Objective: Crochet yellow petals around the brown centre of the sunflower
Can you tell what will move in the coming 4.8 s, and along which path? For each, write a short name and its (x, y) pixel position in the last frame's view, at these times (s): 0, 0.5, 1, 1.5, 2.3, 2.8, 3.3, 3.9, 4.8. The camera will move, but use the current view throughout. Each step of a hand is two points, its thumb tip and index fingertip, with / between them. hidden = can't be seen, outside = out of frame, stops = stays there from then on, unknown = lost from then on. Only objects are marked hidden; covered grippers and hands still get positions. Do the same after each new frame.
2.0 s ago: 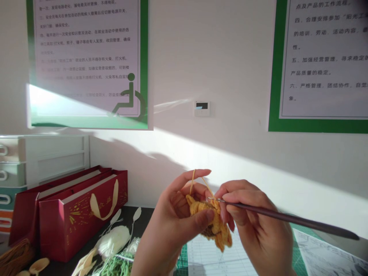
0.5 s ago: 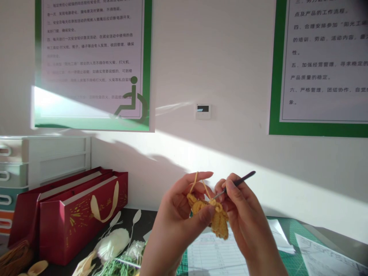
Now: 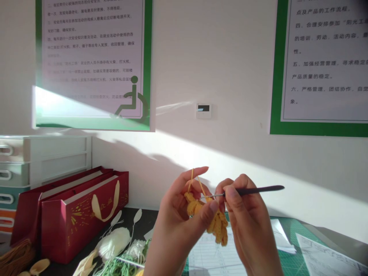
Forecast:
dark-handled crochet hook: (244, 192) (263, 232) (266, 201) (235, 190) (245, 184) (252, 183) (268, 188) (299, 219) (249, 233)
yellow crocheted sunflower with brown centre: (210, 217) (207, 211) (215, 224) (208, 220) (212, 219) (215, 230) (217, 234) (216, 233) (210, 223)
left hand: (219, 196)/(207, 171) (225, 201)/(203, 170) (231, 218)/(214, 176) (226, 208)/(219, 185) (226, 223)/(218, 181) (219, 224)/(218, 184) (219, 219)/(220, 185) (218, 215)/(217, 182) (215, 201)/(207, 169)
right hand: (228, 188)/(231, 200) (218, 205)/(219, 210) (239, 200)/(235, 201) (221, 188)/(220, 198) (230, 185)/(225, 190) (243, 185)/(238, 192) (253, 192)/(247, 196) (249, 209)/(244, 209) (225, 211)/(229, 202)

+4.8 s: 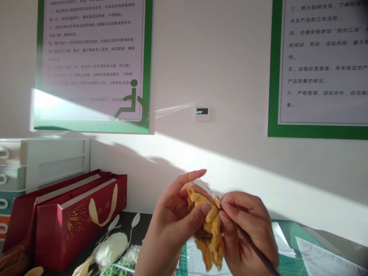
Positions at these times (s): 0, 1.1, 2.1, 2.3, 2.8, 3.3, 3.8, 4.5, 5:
dark-handled crochet hook: (244, 235) (234, 226) (258, 226) (261, 210) (235, 196) (254, 194) (262, 194) (283, 205) (244, 232)
yellow crocheted sunflower with brown centre: (207, 226) (206, 215) (208, 231) (206, 233) (207, 227) (214, 218) (215, 217) (215, 218) (212, 217)
left hand: (211, 205)/(204, 173) (213, 202)/(203, 178) (222, 220)/(211, 189) (220, 222)/(211, 191) (224, 215)/(216, 201) (227, 224)/(216, 190) (227, 222)/(215, 191) (228, 220)/(213, 191) (231, 218)/(213, 189)
right hand: (221, 214)/(225, 206) (220, 213)/(217, 216) (227, 219)/(226, 220) (245, 211)/(239, 211) (222, 196)/(221, 206) (240, 197)/(234, 198) (245, 196)/(241, 198) (252, 202)/(248, 203) (236, 219)/(226, 224)

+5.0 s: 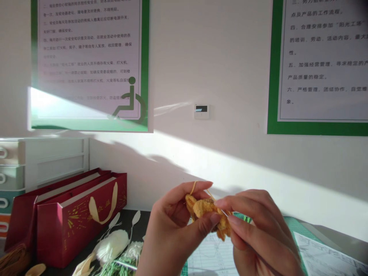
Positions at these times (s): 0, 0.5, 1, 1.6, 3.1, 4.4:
dark-handled crochet hook: (241, 230) (231, 223) (258, 192) (238, 198) (226, 193) (251, 189)
yellow crocheted sunflower with brown centre: (209, 215) (207, 206) (210, 215) (201, 219) (213, 228) (212, 213)
left hand: (228, 216)/(210, 187) (228, 209)/(206, 178) (220, 209)/(208, 185) (211, 200)/(201, 185) (222, 209)/(217, 199) (219, 213)/(207, 182)
right hand: (234, 217)/(223, 222) (223, 210)/(216, 215) (245, 188)/(238, 197) (224, 195)/(224, 199) (221, 185)/(216, 198) (236, 191)/(233, 192)

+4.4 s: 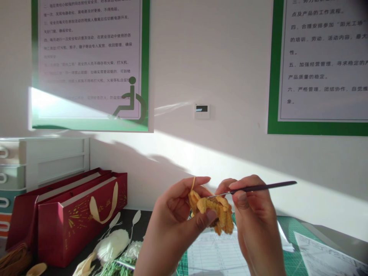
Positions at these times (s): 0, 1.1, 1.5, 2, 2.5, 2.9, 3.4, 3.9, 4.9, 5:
dark-handled crochet hook: (252, 189) (257, 240) (262, 233) (239, 190) (250, 213) (237, 192) (239, 193) (247, 201) (262, 195) (254, 193)
yellow crocheted sunflower with brown centre: (213, 212) (207, 207) (207, 203) (211, 214) (207, 217) (211, 229) (211, 239) (208, 204) (220, 231) (216, 231)
left hand: (220, 212)/(208, 181) (227, 212)/(205, 177) (223, 198)/(207, 174) (220, 201)/(208, 178) (212, 192)/(202, 180) (220, 213)/(211, 181) (217, 226)/(216, 203) (222, 203)/(205, 175) (210, 224)/(209, 194) (211, 224)/(209, 196)
right hand: (237, 190)/(234, 191) (227, 210)/(227, 215) (230, 207)/(232, 205) (233, 185)/(232, 197) (223, 202)/(226, 204) (233, 192)/(227, 199) (238, 189)/(232, 204) (219, 193)/(222, 196) (258, 193)/(252, 199) (250, 190)/(245, 199)

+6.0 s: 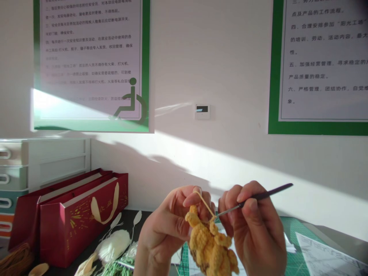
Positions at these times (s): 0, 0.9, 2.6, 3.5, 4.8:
dark-handled crochet hook: (253, 199) (256, 200) hidden (233, 177) (233, 183)
yellow crocheted sunflower with brown centre: (210, 245) (206, 247) hidden (209, 202) (207, 201)
left hand: (197, 240)/(183, 210) (195, 236)/(186, 210) (197, 173)/(194, 162) (214, 184)/(195, 160) (216, 188)/(199, 162)

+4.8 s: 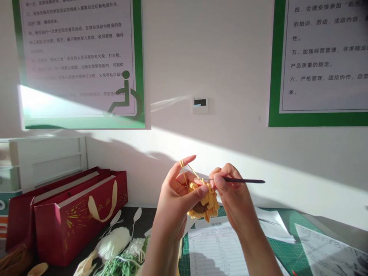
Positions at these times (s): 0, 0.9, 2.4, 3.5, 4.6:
dark-handled crochet hook: (233, 180) (227, 174) (243, 174) (228, 179) (227, 182)
yellow crocheted sunflower with brown centre: (203, 202) (204, 208) (209, 225) (200, 235) (205, 222)
left hand: (214, 187)/(195, 157) (209, 191)/(201, 163) (210, 195)/(212, 170) (205, 204)/(197, 194) (216, 202)/(200, 188)
right hand: (215, 175)/(219, 184) (222, 170)/(221, 184) (231, 174)/(228, 179) (231, 170)/(231, 187) (217, 177)/(222, 192)

